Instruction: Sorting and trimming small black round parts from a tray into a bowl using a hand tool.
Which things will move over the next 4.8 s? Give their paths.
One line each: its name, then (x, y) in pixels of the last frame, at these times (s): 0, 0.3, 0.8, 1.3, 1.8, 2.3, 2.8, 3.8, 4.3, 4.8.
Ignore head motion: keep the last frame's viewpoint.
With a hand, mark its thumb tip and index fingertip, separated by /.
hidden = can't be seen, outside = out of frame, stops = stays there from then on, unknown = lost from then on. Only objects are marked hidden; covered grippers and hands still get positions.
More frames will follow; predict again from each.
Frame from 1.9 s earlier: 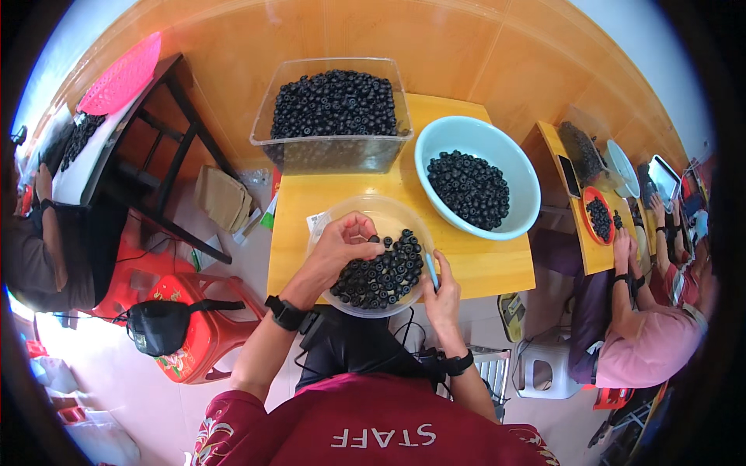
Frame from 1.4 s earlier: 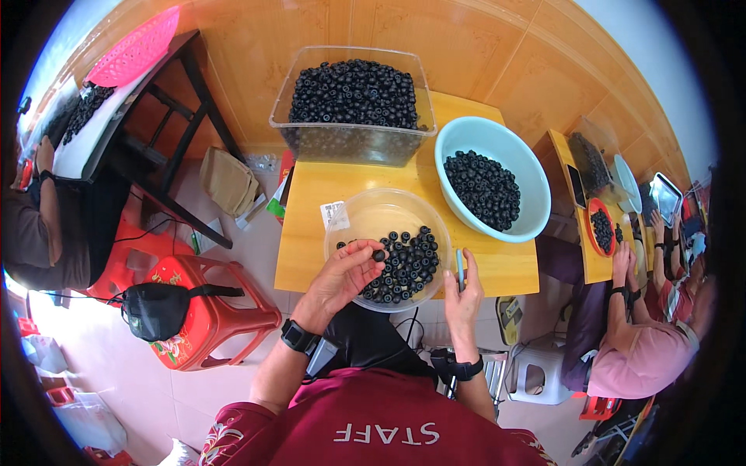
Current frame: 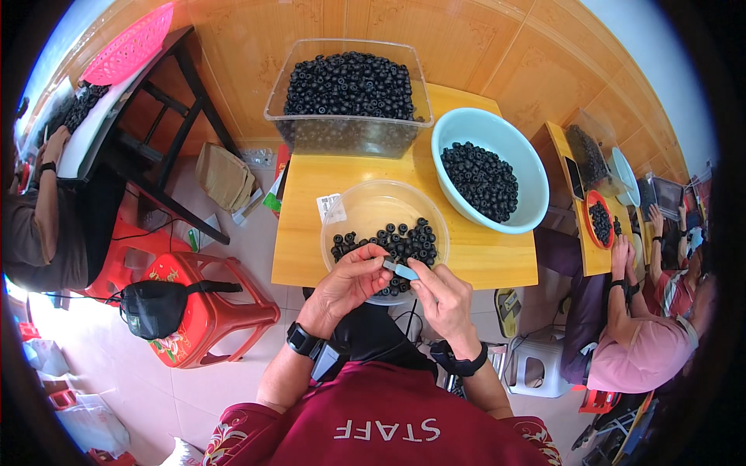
light blue trimming knife: (402, 270) (424, 251) (393, 343) (458, 327) (461, 323) (449, 290) (443, 276) (406, 272) (405, 273) (422, 251)
small black round part: (387, 261) (389, 272) (334, 226) (366, 204) hidden hidden hidden hidden hidden hidden
small black round part: hidden hidden hidden hidden hidden hidden (389, 227) (391, 259) (391, 264) (388, 280)
left hand: (378, 257)/(384, 252) (379, 270)/(385, 264) (324, 229)/(329, 219) (359, 200)/(360, 190) (445, 167)/(444, 154) (377, 229)/(377, 220) (389, 233)/(386, 223) (383, 262)/(389, 248) (383, 265)/(385, 255) (379, 275)/(379, 269)
right hand: (413, 283)/(413, 262) (433, 265)/(433, 249) (394, 352)/(390, 334) (447, 338)/(449, 321) (453, 324)/(455, 316) (441, 294)/(449, 274) (431, 285)/(444, 263) (417, 286)/(415, 267) (417, 285)/(417, 267) (429, 265)/(427, 252)

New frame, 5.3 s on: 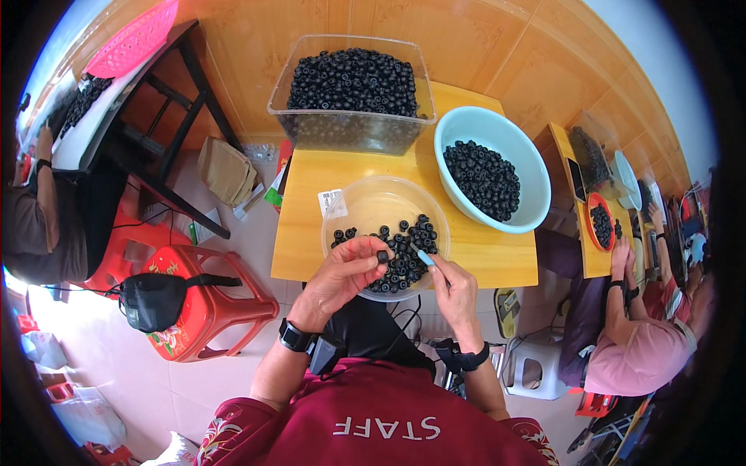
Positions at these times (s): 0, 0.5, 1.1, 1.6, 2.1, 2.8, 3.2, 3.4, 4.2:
light blue trimming knife: (424, 257) (440, 276) (444, 273) (421, 269) (437, 254) (464, 274) (435, 269) (436, 268) (460, 266)
small black round part: (382, 256) (392, 231) (412, 241) (407, 255) (406, 264) hidden hidden hidden hidden
left hand: (375, 260)/(380, 246) (389, 231)/(381, 227) (404, 238)/(414, 227) (399, 254)/(406, 243) (397, 261)/(403, 253) (439, 184)/(439, 174) (353, 241)/(356, 229) (361, 242)/(365, 231) (394, 237)/(399, 230)
right hand: (433, 268)/(432, 258) (434, 283)/(446, 266) (445, 281)/(448, 263) (424, 281)/(428, 262) (442, 266)/(444, 253) (462, 286)/(464, 275) (429, 279)/(448, 257) (427, 277)/(440, 257) (456, 276)/(466, 260)

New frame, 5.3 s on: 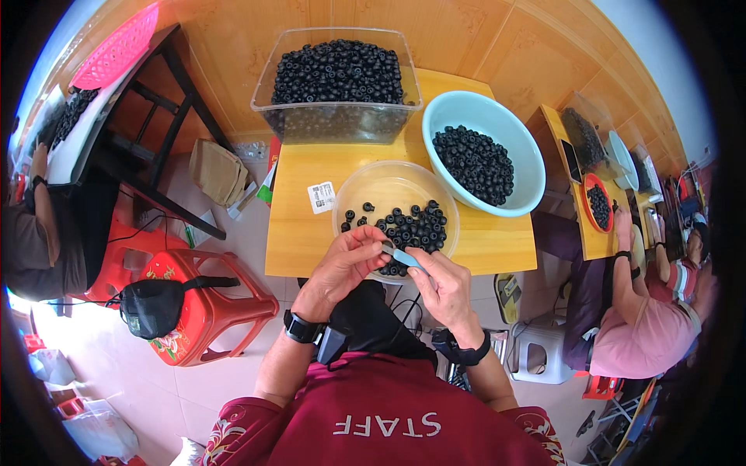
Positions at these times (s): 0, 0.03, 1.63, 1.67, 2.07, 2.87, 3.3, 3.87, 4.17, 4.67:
light blue trimming knife: (403, 256) (403, 256) (474, 248) (473, 247) (473, 248) (473, 247) (415, 255) (403, 256) (404, 257) (398, 250)
small black round part: hidden hidden hidden hidden hidden (372, 200) (388, 235) (388, 242) stops
left hand: (377, 244)/(381, 233) (377, 244)/(381, 234) (394, 201)/(394, 198) (401, 191)/(402, 188) (416, 163)/(421, 154) (371, 210)/(371, 202) (379, 234)/(386, 224) (378, 238)/(385, 230) (378, 240)/(383, 233) (370, 245)/(376, 235)
right hand: (412, 270)/(412, 252) (412, 269)/(412, 252) (474, 260)/(472, 252) (473, 259)/(471, 251) (472, 258)/(469, 248) (470, 259)/(469, 251) (419, 267)/(422, 252) (410, 270)/(413, 251) (412, 269)/(414, 250) (412, 259)/(413, 241)

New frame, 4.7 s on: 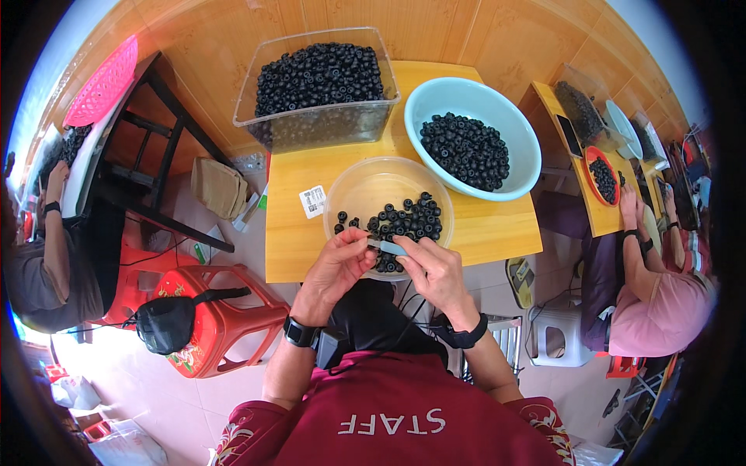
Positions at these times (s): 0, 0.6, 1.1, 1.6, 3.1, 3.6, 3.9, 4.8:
light blue trimming knife: (390, 247) (420, 235) (424, 239) (478, 228) (428, 247) (399, 254) (400, 254) (424, 233)
left hand: (360, 245)/(366, 234) (358, 243)/(366, 228) (366, 228)/(356, 224) (425, 135)/(432, 129) (375, 237)/(378, 222) (371, 243)/(378, 231) (372, 243)/(376, 235) (367, 243)/(372, 228)
right hand: (405, 255)/(404, 236) (430, 248)/(431, 234) (434, 252)/(437, 238) (480, 239)/(473, 233) (436, 257)/(435, 242) (409, 268)/(410, 248) (410, 267)/(410, 247) (434, 246)/(435, 233)

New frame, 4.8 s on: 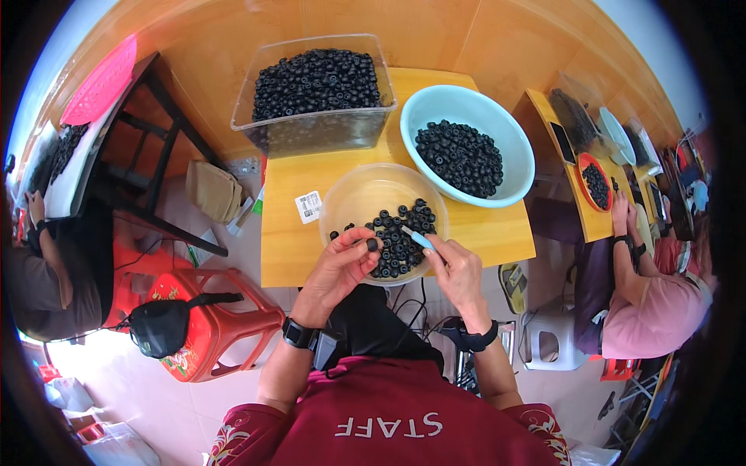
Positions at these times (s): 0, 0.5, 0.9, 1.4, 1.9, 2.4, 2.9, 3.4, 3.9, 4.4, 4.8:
light blue trimming knife: (420, 239) (436, 243) (477, 244) (473, 248) (469, 247) (473, 241) (418, 248) (411, 251) (411, 251) (423, 234) (434, 242)
small black round part: hidden hidden hidden hidden hidden (378, 224) (385, 234) (392, 239) (395, 240) (382, 243) (390, 219)
left hand: (364, 248)/(368, 234) (375, 233)/(368, 228) (440, 140)/(440, 130) (373, 202)/(372, 196) (375, 217)/(373, 211) (373, 222)/(378, 213) (375, 237)/(384, 224) (383, 240)/(388, 227) (386, 239)/(386, 233) (374, 244)/(378, 235) (384, 218)/(390, 208)
right hand: (429, 252)/(430, 239) (436, 257)/(441, 242) (474, 252)/(475, 244) (471, 252)/(471, 242) (469, 253)/(468, 245) (471, 249)/(471, 242) (426, 257)/(425, 240) (419, 264)/(419, 246) (421, 260)/(419, 243) (434, 247)/(434, 238) (441, 256)/(442, 247)

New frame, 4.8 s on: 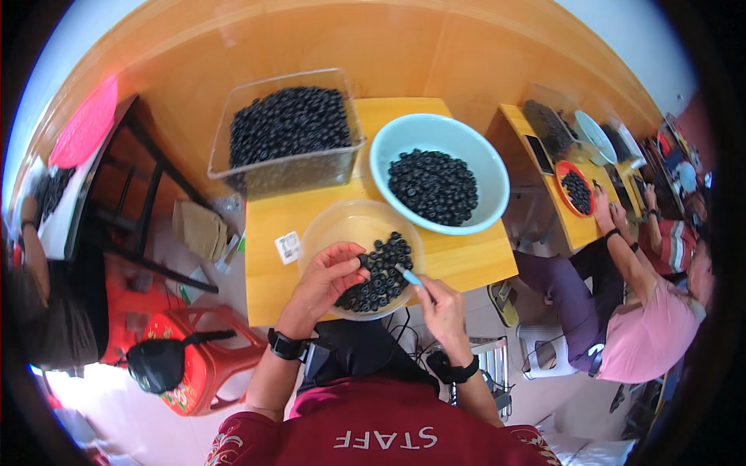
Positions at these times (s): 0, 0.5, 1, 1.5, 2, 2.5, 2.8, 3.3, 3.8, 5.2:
light blue trimming knife: (410, 276) (409, 287) (419, 285) (413, 284) (382, 292) (383, 291) (382, 291) (393, 268) (399, 275) (403, 289)
small black round part: hidden hidden hidden (352, 266) (364, 276) (366, 281) (365, 284) (353, 286) (355, 274) hidden
left hand: (356, 259)/(362, 249) (404, 182)/(401, 161) (338, 269)/(338, 259) (352, 274)/(351, 263) (357, 283)/(360, 266) (357, 287)/(358, 273) (354, 287)/(357, 273) (347, 289)/(348, 278) (355, 286)/(351, 266) (328, 266)/(334, 262)
right hand: (418, 289)/(419, 280) (416, 297)/(415, 289) (423, 293)/(423, 284) (417, 293)/(419, 283) (390, 302)/(391, 287) (391, 302)/(393, 286) (390, 301)/(390, 285) (403, 280)/(404, 271) (407, 286)/(411, 274) (409, 300)/(412, 291)

